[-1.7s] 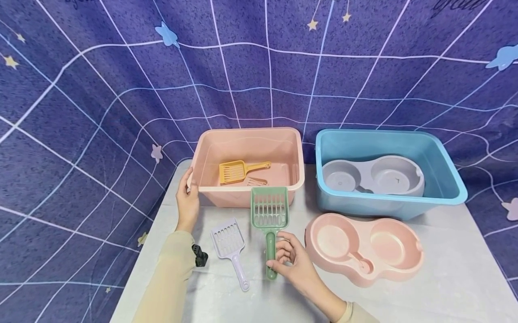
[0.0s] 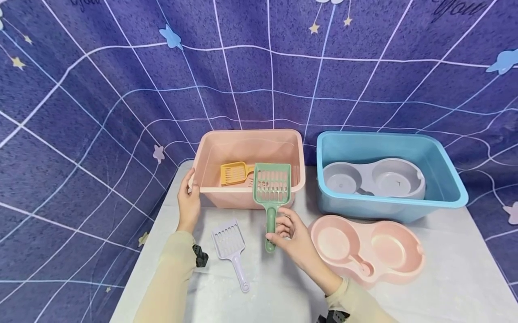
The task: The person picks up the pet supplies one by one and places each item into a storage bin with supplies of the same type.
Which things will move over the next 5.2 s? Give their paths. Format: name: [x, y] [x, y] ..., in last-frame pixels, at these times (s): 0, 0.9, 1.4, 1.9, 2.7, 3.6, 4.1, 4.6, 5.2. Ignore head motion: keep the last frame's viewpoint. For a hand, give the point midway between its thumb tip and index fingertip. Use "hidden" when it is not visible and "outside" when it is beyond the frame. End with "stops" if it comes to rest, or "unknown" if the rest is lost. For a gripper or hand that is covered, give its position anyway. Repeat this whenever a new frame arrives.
green litter scoop: [272, 199] [270, 185] [270, 177] [271, 168] [270, 157] [276, 146] [276, 147] stops
right hand: [267, 222] [266, 208] [267, 199] [268, 190] [268, 175] [274, 162] stops

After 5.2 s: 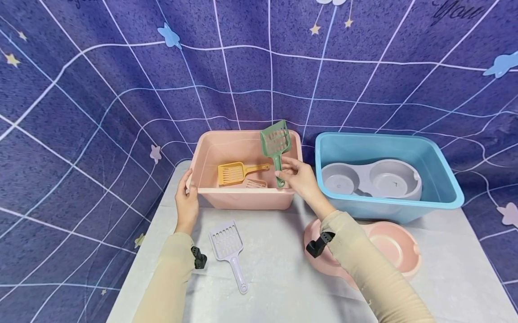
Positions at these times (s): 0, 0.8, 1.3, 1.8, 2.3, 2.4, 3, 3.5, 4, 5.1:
green litter scoop: [276, 151] [268, 162] [264, 176] stops
right hand: [273, 165] [273, 165] [274, 166] [273, 168] [268, 177] [266, 179] [262, 190] [259, 200] [257, 210] [247, 233]

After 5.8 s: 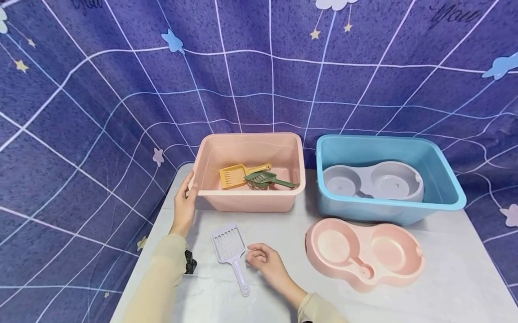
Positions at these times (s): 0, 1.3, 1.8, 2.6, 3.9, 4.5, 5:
lavender litter scoop: [232, 255] [232, 256] [232, 256] [235, 255] [242, 245] stops
right hand: [243, 252] [234, 268] [230, 271] [236, 268] [244, 263] stops

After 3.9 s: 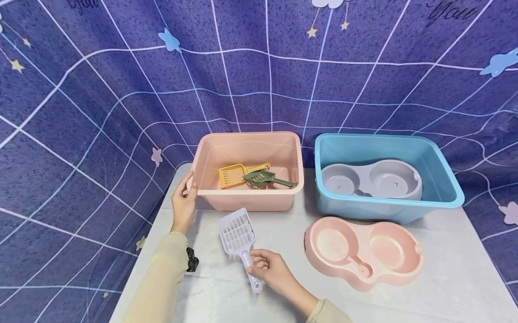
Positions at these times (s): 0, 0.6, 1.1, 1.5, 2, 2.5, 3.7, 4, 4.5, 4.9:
lavender litter scoop: [240, 244] [242, 240] [241, 241] [241, 240] [241, 238] [242, 231] [251, 213] [253, 209] [253, 203] [254, 195]
right hand: [243, 262] [246, 257] [245, 258] [244, 258] [244, 256] [246, 249] [255, 234] [256, 230] [256, 223] [257, 215]

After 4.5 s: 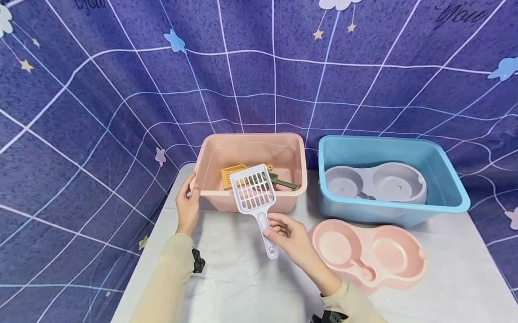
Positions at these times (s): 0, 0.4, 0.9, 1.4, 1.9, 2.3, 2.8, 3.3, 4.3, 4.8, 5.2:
lavender litter scoop: [257, 205] [258, 196] [258, 186] [258, 179] [261, 171] [266, 167] [268, 159] [271, 156] [271, 156] [270, 160] [267, 163]
right hand: [259, 225] [260, 217] [260, 205] [259, 197] [262, 189] [267, 183] [270, 175] [274, 168] [275, 163] [274, 166] [273, 168]

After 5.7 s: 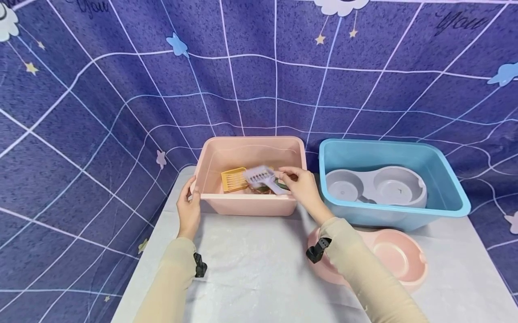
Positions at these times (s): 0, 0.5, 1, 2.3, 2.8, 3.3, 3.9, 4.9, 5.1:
right hand: [274, 172] [276, 171] [280, 170] [289, 180] [294, 186] [303, 191] [324, 193] [355, 199] [363, 201]

